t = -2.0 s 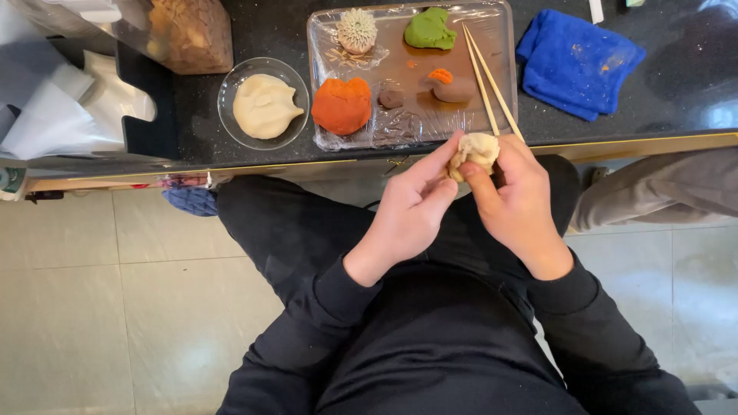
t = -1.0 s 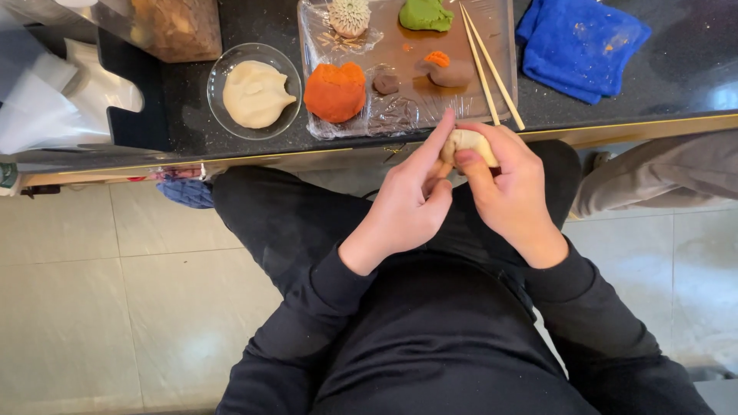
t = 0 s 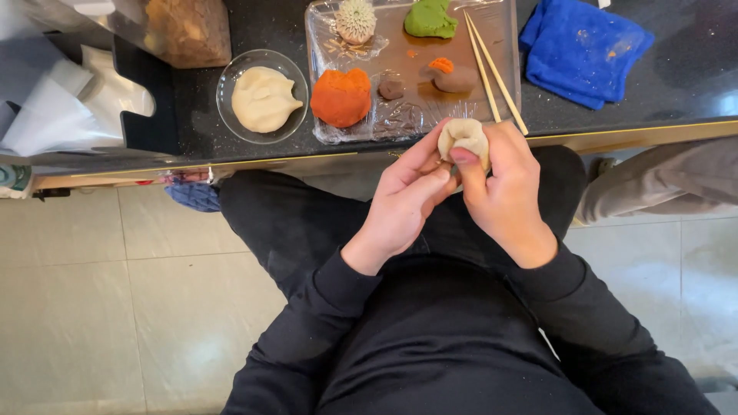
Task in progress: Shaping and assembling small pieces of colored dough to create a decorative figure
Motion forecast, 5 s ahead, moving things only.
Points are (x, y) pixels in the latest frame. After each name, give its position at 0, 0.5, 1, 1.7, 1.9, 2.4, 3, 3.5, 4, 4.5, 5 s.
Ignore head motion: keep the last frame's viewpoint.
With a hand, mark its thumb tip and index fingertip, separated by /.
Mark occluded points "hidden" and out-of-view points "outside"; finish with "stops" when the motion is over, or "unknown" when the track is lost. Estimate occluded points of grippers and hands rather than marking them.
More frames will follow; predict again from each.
pale yellow dough lump: (464, 142) (459, 152) (432, 144) (465, 118) (467, 104) (480, 113) (475, 124) (495, 126) (504, 109) outside outside
left hand: (449, 172)/(448, 125) (448, 153)/(450, 128) (432, 127)/(441, 114) (465, 140)/(437, 103) (470, 119)/(447, 85) (475, 127)/(466, 80) (479, 129)/(471, 88) (495, 113)/(491, 88) (502, 98)/(497, 71) outside outside
right hand: (452, 148)/(463, 132) (468, 161)/(483, 96) (442, 144)/(431, 113) (470, 122)/(474, 100) (483, 94)/(482, 83) (484, 105)/(495, 63) (536, 82)/(508, 57) (521, 92)/(507, 96) (559, 83)/(554, 60) (576, 97)/(566, 97) (553, 129)/(565, 136)

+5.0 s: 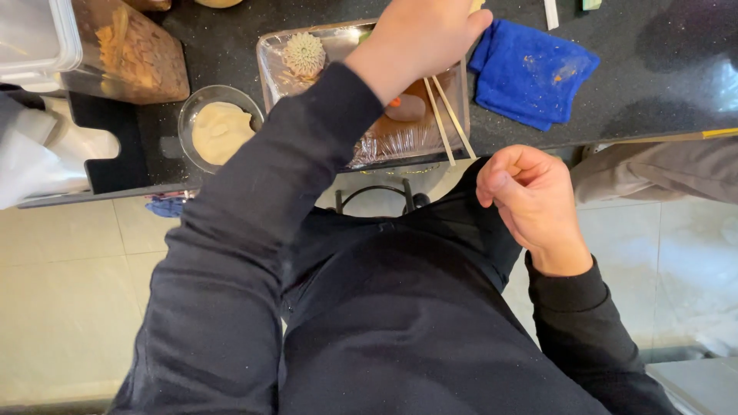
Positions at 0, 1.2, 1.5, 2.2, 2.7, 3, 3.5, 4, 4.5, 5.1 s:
pale yellow dough lump: (476, 7) (423, 41) stops
tiny pale dough piece: hidden (422, 163) (406, 170) hidden hidden hidden (352, 192) (352, 195) (397, 175) (371, 161)
left hand: (483, 14)/(464, 14) (396, 173)/(408, 162) (397, 170)/(406, 161) (323, 126)/(399, 104) (270, 121)/(345, 59) (256, 127)/(336, 53) (273, 116)/(351, 61) (279, 119)/(355, 70) (373, 153)/(379, 147) (366, 166)/(364, 151)
right hand: (484, 173)/(495, 178) (429, 160)/(408, 151) (406, 174)/(389, 151) (368, 194)/(365, 189) (359, 262)/(350, 186) (363, 259)/(349, 190) (371, 223)/(362, 183) (362, 206)/(361, 187) (398, 175)/(406, 166) (379, 177)/(385, 145)

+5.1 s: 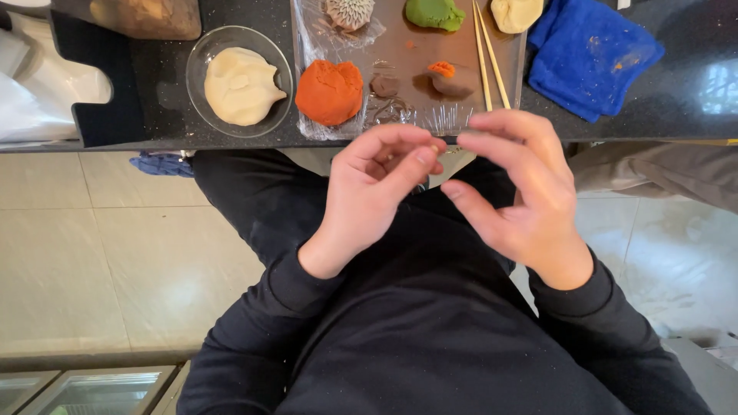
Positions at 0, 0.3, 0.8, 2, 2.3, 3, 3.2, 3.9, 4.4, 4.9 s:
tiny pale dough piece: (435, 149) (397, 110) (394, 105) (458, 136) (459, 137) (459, 135) (457, 134) (442, 123) (403, 116) (401, 117)
brown dough figure with orange crest: (451, 82) (451, 82) (451, 79) (491, 146) (491, 148) (490, 147) (489, 146) (483, 138) (454, 87) (457, 85)
left hand: (428, 153)/(427, 136) (388, 112)/(394, 100) (391, 112)/(395, 96) (453, 143)/(456, 132) (454, 143)/(457, 132) (454, 143)/(456, 129) (453, 142)/(457, 128) (436, 135)/(434, 110) (406, 130)/(396, 107) (398, 123)/(398, 101)
right hand: (451, 170)/(465, 135) (444, 98)/(460, 48) (439, 92)/(444, 57) (457, 155)/(487, 118) (456, 155)/(486, 118) (455, 154)/(484, 119) (455, 152)/(484, 118) (455, 142)/(480, 111) (443, 100)/(452, 62) (441, 103)/(452, 61)

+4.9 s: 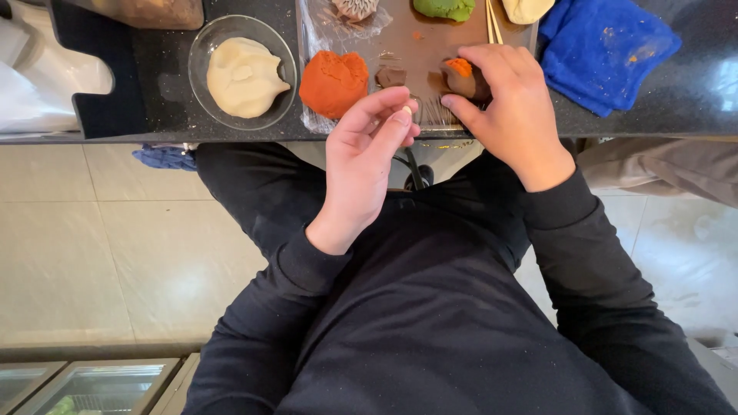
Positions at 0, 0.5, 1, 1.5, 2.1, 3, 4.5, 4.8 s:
tiny pale dough piece: (407, 111) (434, 122) (433, 126) (431, 129) (427, 134) (423, 130) hidden hidden
left hand: (404, 117)/(405, 94) (429, 135)/(428, 110) (441, 156)/(438, 132) (424, 135)/(431, 116) (432, 148)/(426, 123) (419, 136)/(421, 115) (432, 150)/(443, 157) (424, 134)/(432, 150)
right hand: (448, 97)/(460, 53) (445, 121)/(444, 121) (451, 145)/(452, 143) (548, 31)/(543, 34) (536, 9)/(538, 13) (550, 6)/(547, 10) (449, 145)/(446, 142) (542, 44)/(532, 53)

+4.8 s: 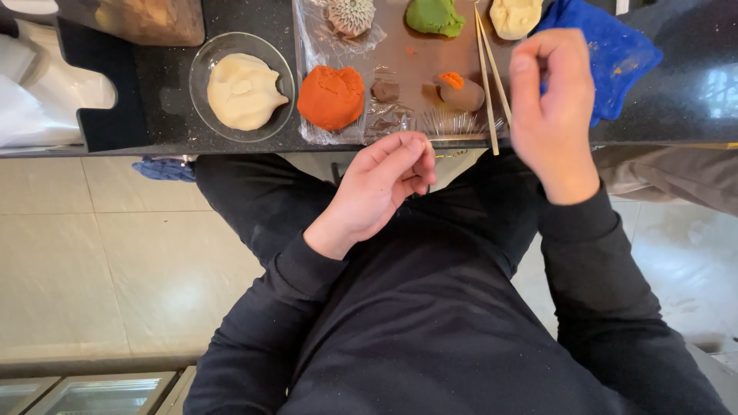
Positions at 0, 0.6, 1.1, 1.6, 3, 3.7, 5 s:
tiny pale dough piece: hidden hidden hidden (399, 126) (416, 135) hidden (459, 147)
brown dough figure with orange crest: (460, 92) (460, 92) (460, 92) (460, 92) (460, 92) (459, 92) (484, 160)
left hand: (418, 143)/(427, 158) (411, 137)/(425, 147) (415, 146)/(427, 141) (393, 123)/(408, 130) (410, 140)/(418, 130) (410, 138)/(412, 130) (459, 157)/(454, 147)
right hand: (529, 57)/(520, 65) (534, 20)/(527, 19) (534, 16)/(532, 20) (416, 153)/(418, 145) (533, 14)/(522, 10) (451, 109)/(459, 73) (462, 179)/(481, 131)

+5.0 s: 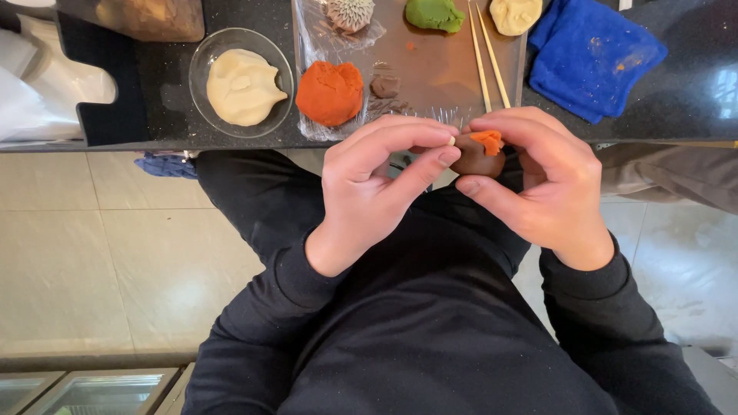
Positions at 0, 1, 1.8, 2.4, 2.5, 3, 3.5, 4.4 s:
left hand: (452, 151)/(447, 141) (453, 152)/(447, 129) (453, 150)/(452, 135) (445, 149)/(451, 134) (441, 151)/(451, 139) (445, 162)/(445, 148) (458, 166)/(449, 140) (459, 152)/(455, 139)
right hand: (457, 175)/(476, 126) (454, 173)/(479, 126) (451, 171)/(484, 127) (455, 180)/(482, 128) (458, 189)/(481, 132) (456, 197)/(477, 141) (452, 185)/(478, 136) (445, 170)/(476, 130)

